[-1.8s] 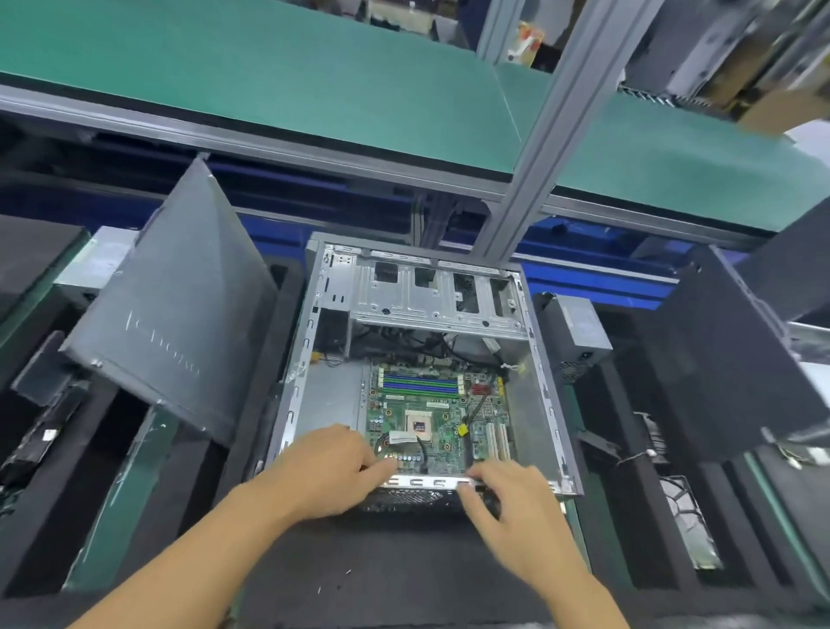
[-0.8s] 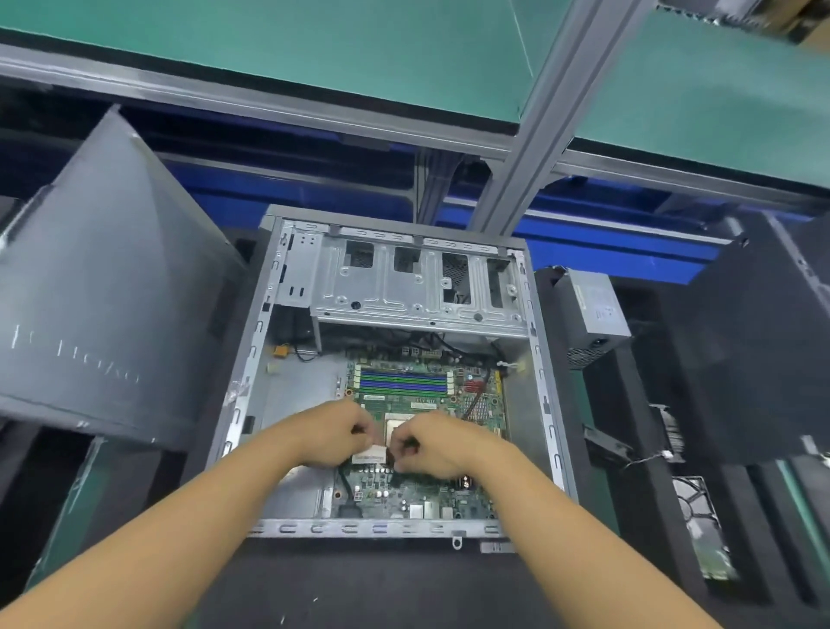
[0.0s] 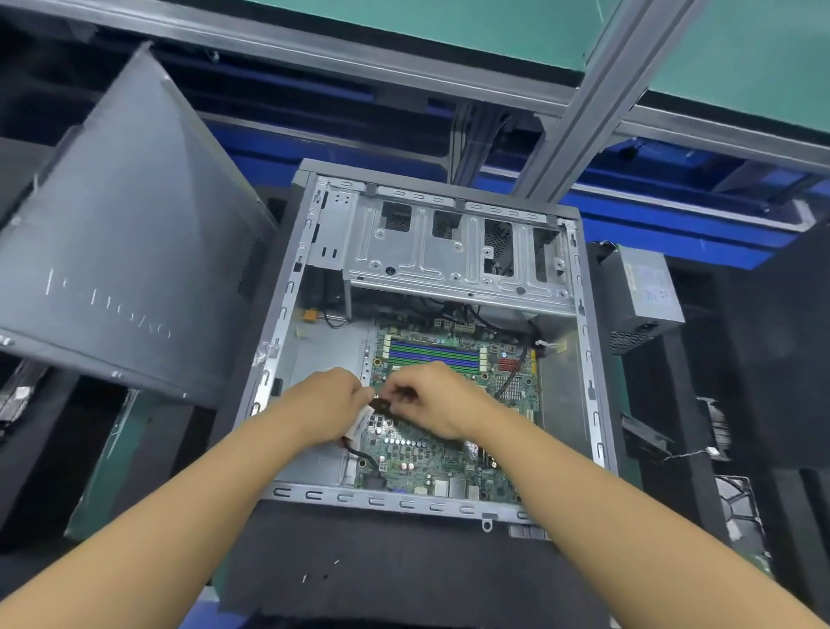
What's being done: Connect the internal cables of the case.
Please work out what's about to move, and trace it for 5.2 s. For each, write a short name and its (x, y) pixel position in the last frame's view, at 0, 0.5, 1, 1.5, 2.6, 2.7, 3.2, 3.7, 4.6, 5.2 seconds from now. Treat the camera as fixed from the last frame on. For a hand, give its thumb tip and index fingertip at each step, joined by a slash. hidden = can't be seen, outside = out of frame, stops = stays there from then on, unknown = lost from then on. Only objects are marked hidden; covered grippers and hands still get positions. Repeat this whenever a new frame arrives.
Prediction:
short black cable with white label: (372, 407) (390, 418) (389, 420) (389, 421) (387, 427) (389, 417) (392, 413) (390, 414) (381, 429) (376, 443)
left hand: (374, 385)/(351, 412) (370, 406)/(373, 415) (358, 443)/(357, 459) (373, 433)/(365, 443) (371, 451)/(377, 431) (379, 433)/(386, 419) (385, 438)/(386, 426) (380, 435)/(385, 427) (355, 444)/(364, 441) (343, 443)/(365, 443)
right hand: (392, 405)/(381, 401) (412, 401)/(400, 395) (414, 409)/(407, 404) (429, 448)/(428, 438) (399, 455)/(392, 443) (403, 436)/(389, 426) (406, 421)/(389, 417) (405, 418)/(389, 418) (410, 460)/(408, 443) (395, 476)/(398, 463)

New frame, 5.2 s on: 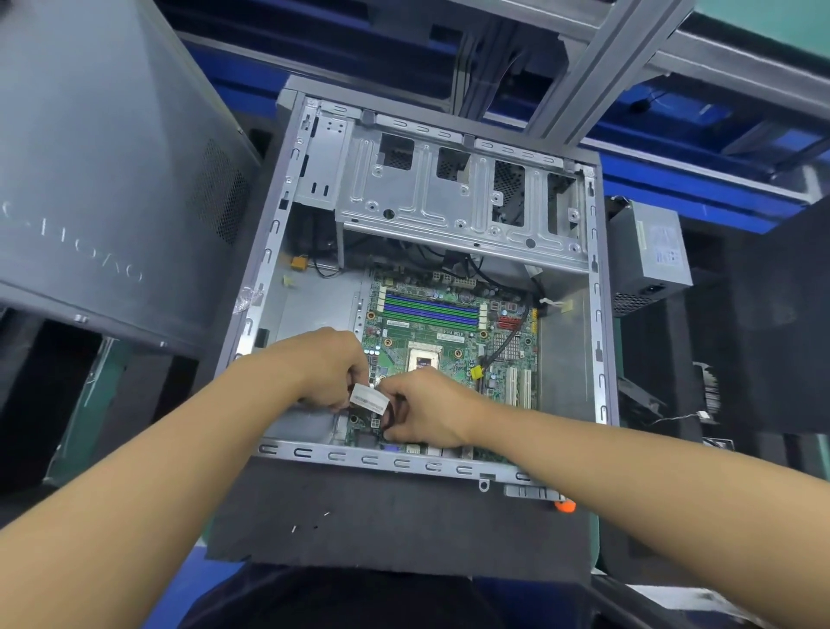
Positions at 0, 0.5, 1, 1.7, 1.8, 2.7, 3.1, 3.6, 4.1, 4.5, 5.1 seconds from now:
left hand: (335, 398)/(357, 399) (355, 393)/(369, 394) (348, 391)/(371, 392) (361, 397)/(372, 392) (361, 396)/(371, 394) (352, 387)/(373, 391) stops

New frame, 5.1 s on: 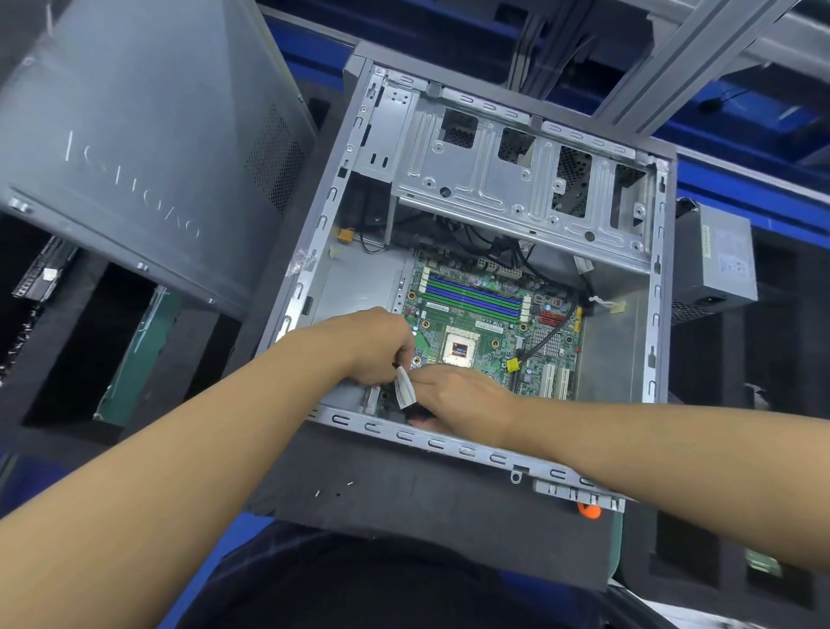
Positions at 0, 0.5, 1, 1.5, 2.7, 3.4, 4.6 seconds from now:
left hand: (390, 363)/(408, 371) (391, 361)/(411, 373) (391, 363)/(410, 373) (390, 365)/(408, 374) (391, 363)/(405, 372) (391, 384)/(381, 383) (424, 278)/(433, 276)
right hand: (412, 412)/(415, 396) (402, 416)/(410, 399) (411, 420)/(418, 402) (410, 413)/(409, 398) (419, 412)/(423, 405) (411, 412)/(425, 400) (480, 344)/(478, 349)

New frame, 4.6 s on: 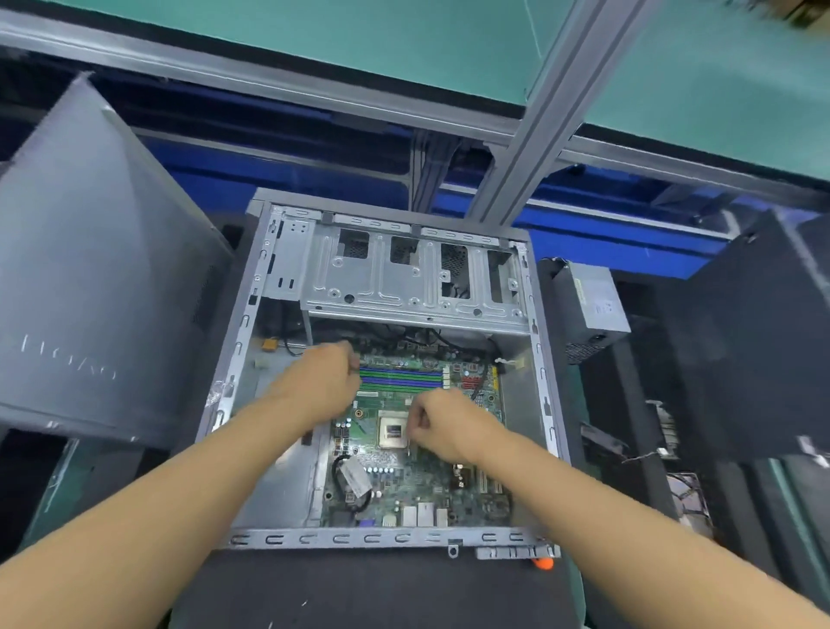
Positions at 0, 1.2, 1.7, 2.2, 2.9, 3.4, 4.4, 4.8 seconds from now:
black cable with yellow connector: (481, 383) (451, 412) (494, 363) (488, 372) (484, 364) (489, 369) (492, 374) (494, 377)
left hand: (347, 372)/(356, 367) (452, 424)/(450, 427) (493, 369)/(487, 369) (506, 387)/(495, 378) (500, 373)/(479, 367) (509, 378)/(496, 371) (502, 384)/(489, 380) (494, 386)/(486, 378)
right hand: (409, 423)/(409, 427) (472, 409)/(449, 407) (470, 472)/(452, 463) (449, 475)/(437, 463) (447, 477)/(437, 468) stops

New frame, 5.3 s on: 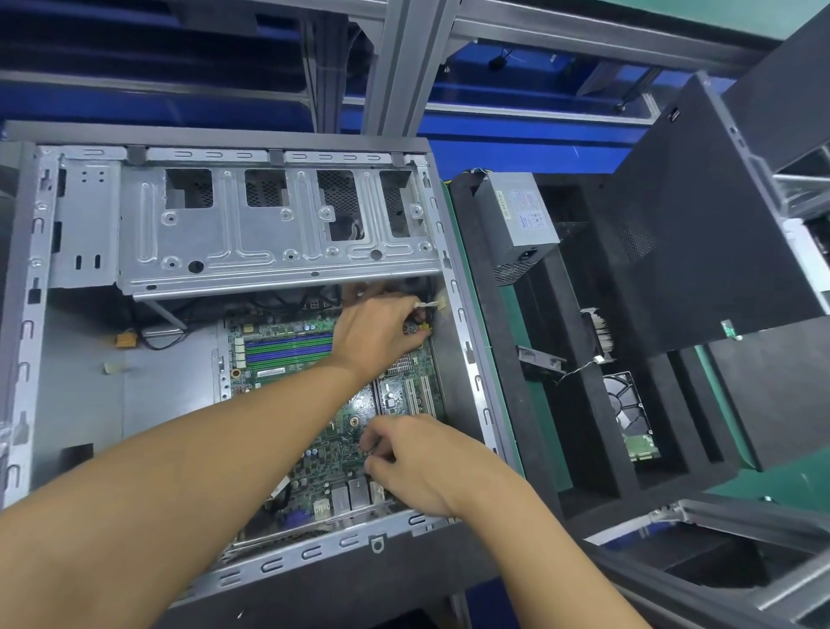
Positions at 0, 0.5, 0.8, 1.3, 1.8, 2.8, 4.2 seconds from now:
black cable with orange connector: (145, 342) (145, 342) (145, 342) (145, 342) (145, 342) hidden (261, 314)
left hand: (426, 328)/(413, 323) (422, 328)/(415, 315) (431, 332)/(420, 313) (428, 328)/(414, 325) (370, 317)/(393, 300) (184, 373)/(154, 336) (176, 336)/(155, 340)
right hand: (366, 453)/(361, 444) (366, 452)/(360, 445) (366, 452)/(360, 444) (365, 454)/(359, 446) (395, 475)/(424, 520) (371, 425)/(351, 423) (262, 373)/(253, 330)

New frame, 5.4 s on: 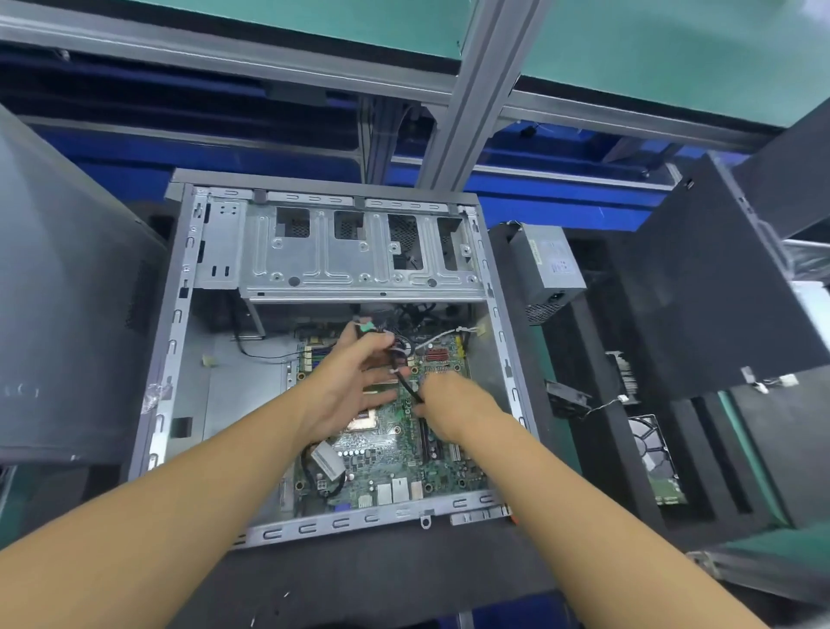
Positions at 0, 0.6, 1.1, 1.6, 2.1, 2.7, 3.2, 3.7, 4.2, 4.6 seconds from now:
black cable with orange connector: (407, 386) (396, 429) (388, 435) (385, 436) (380, 440) stops
black cable with green connector: (368, 329) (373, 358) (388, 355) (390, 361) (370, 357) (371, 317) (321, 345) (313, 327) (312, 332) (309, 336)
left hand: (399, 342)/(392, 337) (401, 380)/(392, 350) (395, 360)/(392, 364) (392, 372)/(388, 369) (381, 364)/(382, 348) (372, 371)/(372, 359) (413, 437)/(415, 376) (292, 377)/(305, 349) (289, 375)/(307, 335) (275, 397)/(252, 369)
right hand: (424, 404)/(432, 406) (377, 361)/(370, 343) (409, 363)/(408, 358) (409, 367)/(399, 344) (424, 360)/(403, 356) (390, 320)/(384, 324) (317, 338)/(325, 343) (315, 319)/(338, 328) (317, 329)/(337, 333) (314, 330)/(330, 337)

